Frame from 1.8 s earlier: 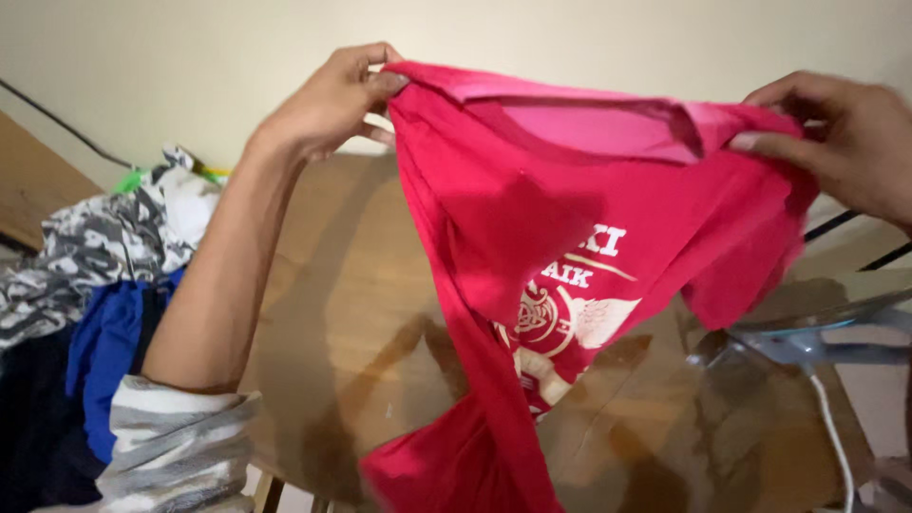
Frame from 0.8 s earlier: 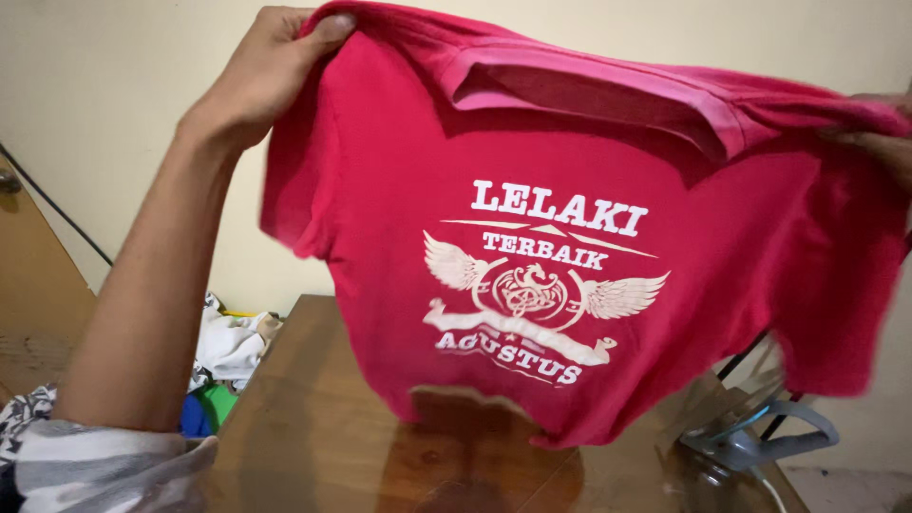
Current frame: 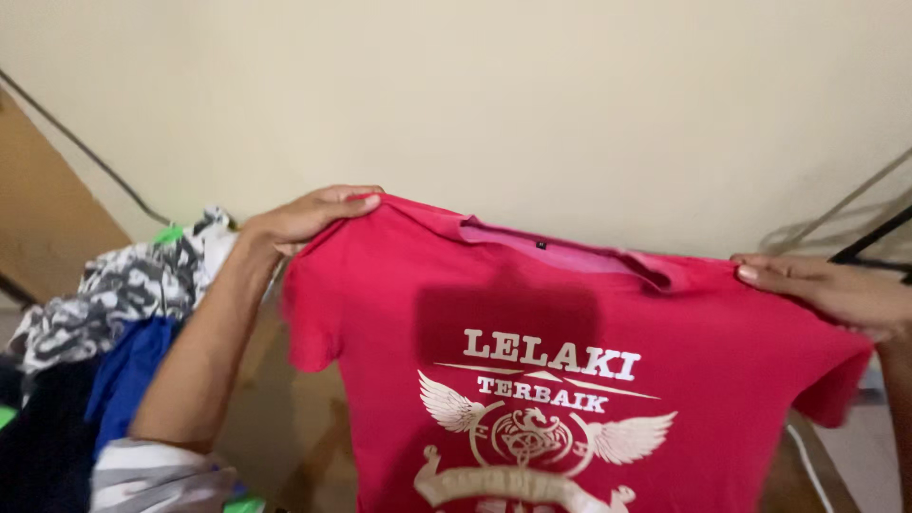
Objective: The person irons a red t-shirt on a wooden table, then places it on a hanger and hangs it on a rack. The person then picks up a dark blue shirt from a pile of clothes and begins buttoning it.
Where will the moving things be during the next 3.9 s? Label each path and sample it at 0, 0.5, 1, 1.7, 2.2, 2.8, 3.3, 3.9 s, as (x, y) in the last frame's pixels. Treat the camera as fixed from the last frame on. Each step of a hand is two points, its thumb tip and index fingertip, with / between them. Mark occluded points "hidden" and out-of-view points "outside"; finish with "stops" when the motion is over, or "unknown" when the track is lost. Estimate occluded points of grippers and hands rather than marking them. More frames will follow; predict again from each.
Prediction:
red printed t-shirt: (549, 392) (546, 424) (551, 433) (646, 429) stops
left hand: (381, 202)/(400, 214) (437, 280)/(435, 275) (513, 340)/(506, 299) (795, 412)/(852, 363) outside unknown
right hand: (734, 266)/(729, 273) (664, 318)/(680, 319) (636, 349)/(654, 314) outside unknown

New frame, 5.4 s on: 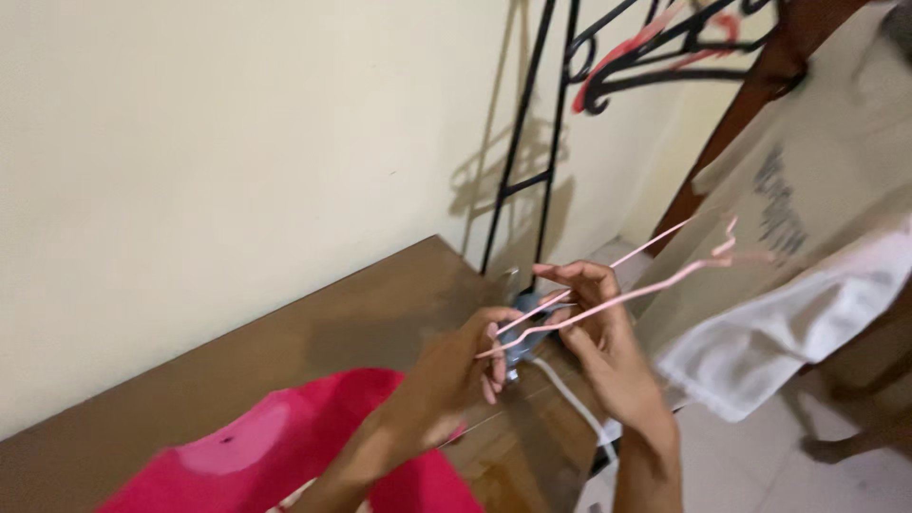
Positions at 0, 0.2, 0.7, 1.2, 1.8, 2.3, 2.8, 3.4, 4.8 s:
red printed t-shirt: (292, 463) (292, 463) (292, 463) (292, 463) outside outside outside outside outside
pink wire hanger: (641, 278) (594, 265) (429, 318) (290, 322) (304, 336) (338, 363) (337, 348) (274, 379) (207, 416)
left hand: (495, 369)/(521, 321) (457, 381)/(477, 359) (384, 459)/(381, 408) (340, 492)/(312, 426) (153, 427)/(150, 404) (165, 428)/(161, 418) (156, 430)/(156, 416) (163, 423)/(162, 411) (193, 394)/(198, 380)
right hand: (552, 322)/(562, 269) (514, 345)/(518, 290) (408, 334)/(421, 284) (320, 296)/(325, 255) (322, 303)/(324, 307) (335, 327)/(362, 340) (336, 297)/(348, 304) (267, 328)/(273, 329) (320, 353)/(325, 342)

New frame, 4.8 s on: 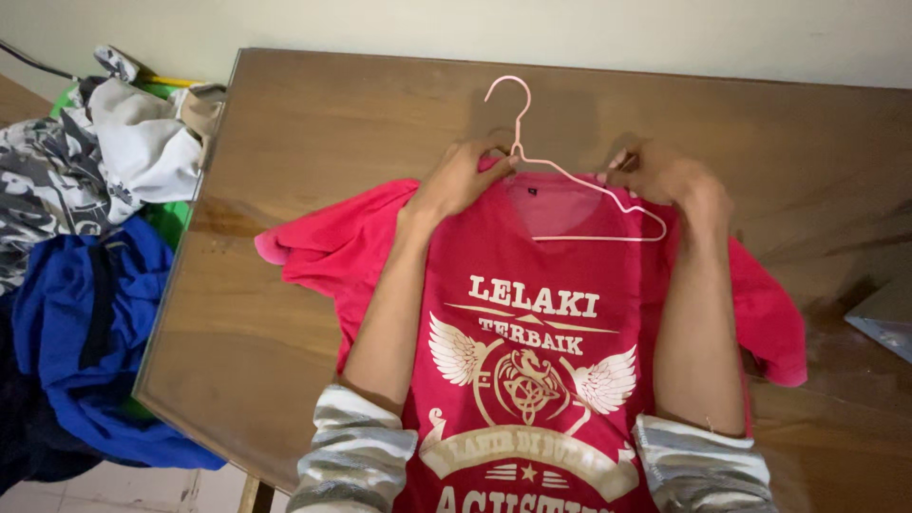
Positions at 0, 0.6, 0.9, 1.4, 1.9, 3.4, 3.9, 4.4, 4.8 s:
red printed t-shirt: (532, 353) (529, 346) (530, 344) (535, 342) (533, 345) (590, 368) (754, 267) hidden hidden
pink wire hanger: (530, 188) (503, 159) (501, 147) (517, 145) (544, 154) (767, 30) hidden hidden hidden
left hand: (512, 159)/(515, 147) (478, 141)/(476, 130) (475, 124)/(470, 112) (501, 126)/(499, 106) (524, 145)/(531, 119) (542, 47)/(543, 26) unknown
right hand: (608, 179)/(614, 169) (660, 179)/(654, 177) (673, 171)/(659, 171) (668, 144)/(664, 156) (610, 157)/(606, 163) (818, 110)/(816, 81) outside unknown

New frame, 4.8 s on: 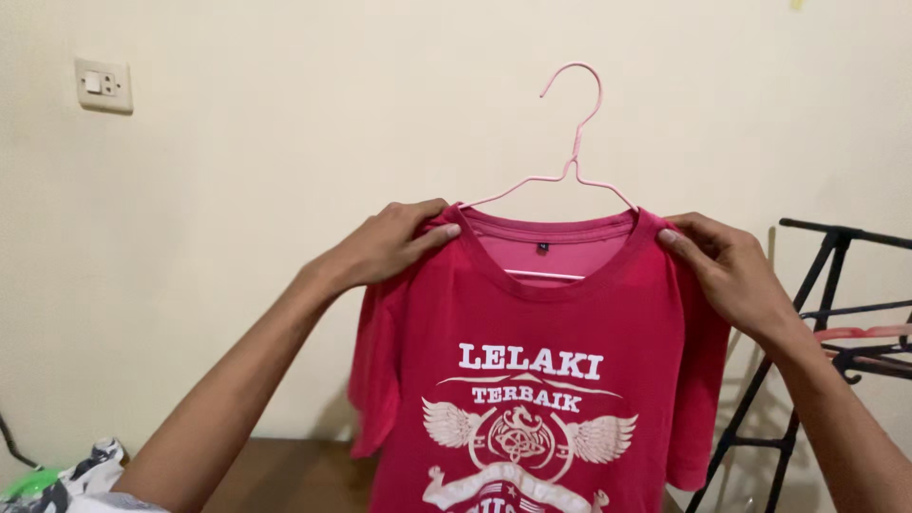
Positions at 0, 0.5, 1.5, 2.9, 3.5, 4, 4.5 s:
red printed t-shirt: (530, 399) (541, 382) (772, 467) outside outside outside outside
pink wire hanger: (566, 200) (580, 179) (864, 179) outside outside outside outside
left hand: (453, 228)/(449, 228) (472, 203)/(479, 209) (698, 187)/(703, 199) outside outside outside outside
right hand: (668, 235)/(655, 231) (714, 245)/(700, 251) outside outside outside outside outside

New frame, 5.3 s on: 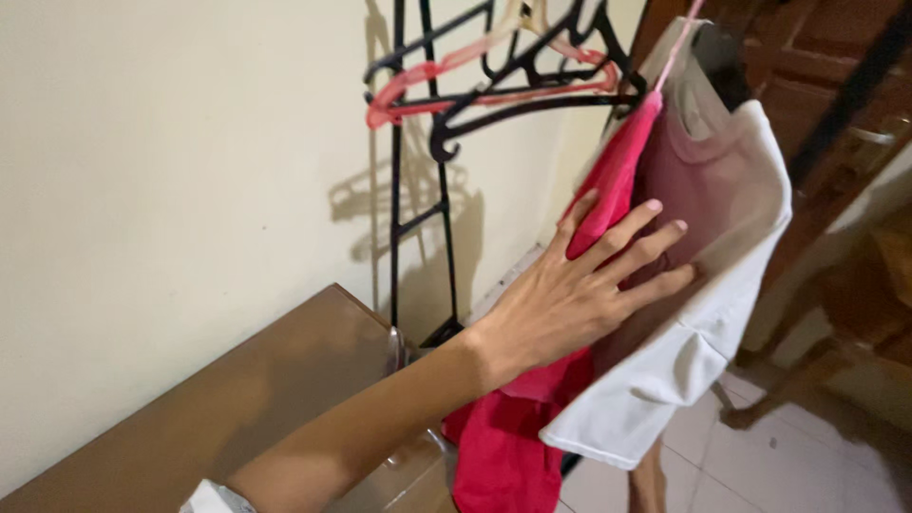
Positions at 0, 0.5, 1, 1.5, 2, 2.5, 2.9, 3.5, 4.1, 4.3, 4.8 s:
red printed t-shirt: (534, 392) (551, 375) (583, 312) (566, 341) (591, 362) (628, 343) (627, 324) (553, 359) (473, 387) (473, 387) hidden
left hand: (622, 295)/(692, 269) (596, 294)/(603, 197) (591, 319)/(588, 209) (554, 387)/(559, 302) (527, 437)/(543, 385) (510, 427)/(522, 410) (500, 440)/(511, 406) (473, 482)/(477, 415) outside outside outside
right hand: (610, 358)/(618, 355) (655, 294)/(675, 279) (662, 371)/(685, 353) (631, 406)/(680, 374) (527, 491)/(547, 463) (544, 416)/(566, 402) (544, 433)/(557, 433) (496, 474)/(501, 468) outside outside outside

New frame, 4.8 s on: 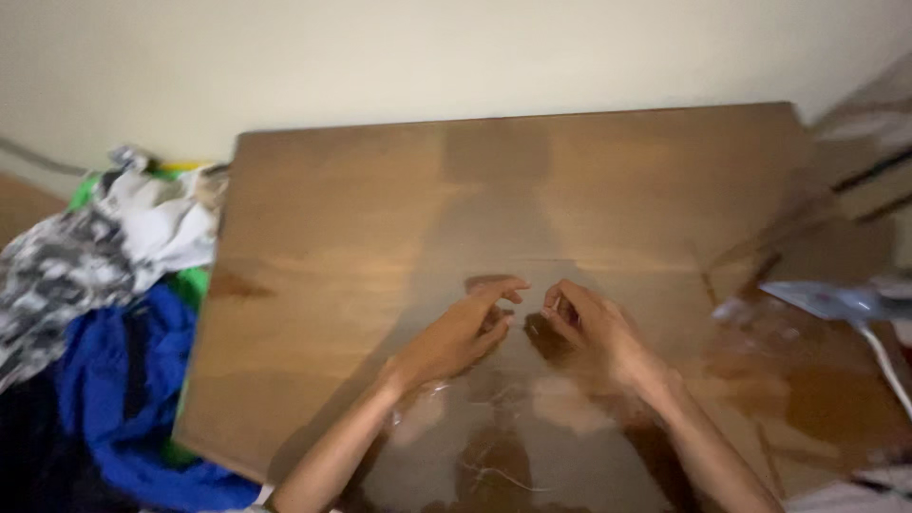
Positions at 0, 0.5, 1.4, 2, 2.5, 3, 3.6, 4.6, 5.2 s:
dark blue checked shirt: (31, 435) (31, 435) (31, 435) (31, 435) (31, 435) outside outside (276, 269) (330, 326)
black-and-white patterned garment: (60, 278) (60, 278) (60, 278) (60, 278) (29, 314) (5, 311) (10, 290) stops
left hand: (509, 320)/(526, 280) (339, 347)/(344, 316) (93, 386)/(83, 363) (67, 377)/(34, 353) (27, 389)/outside (6, 398)/outside outside (176, 404)/(159, 340) (251, 364)/(255, 348)
right hand: (549, 317)/(552, 314) (363, 334)/(373, 320) (143, 352)/(138, 344) (113, 335)/(107, 324) (107, 351)/(106, 330) (72, 380)/(10, 347) (79, 378)/(72, 336) (326, 249)/(322, 223) (429, 280)/(432, 238)

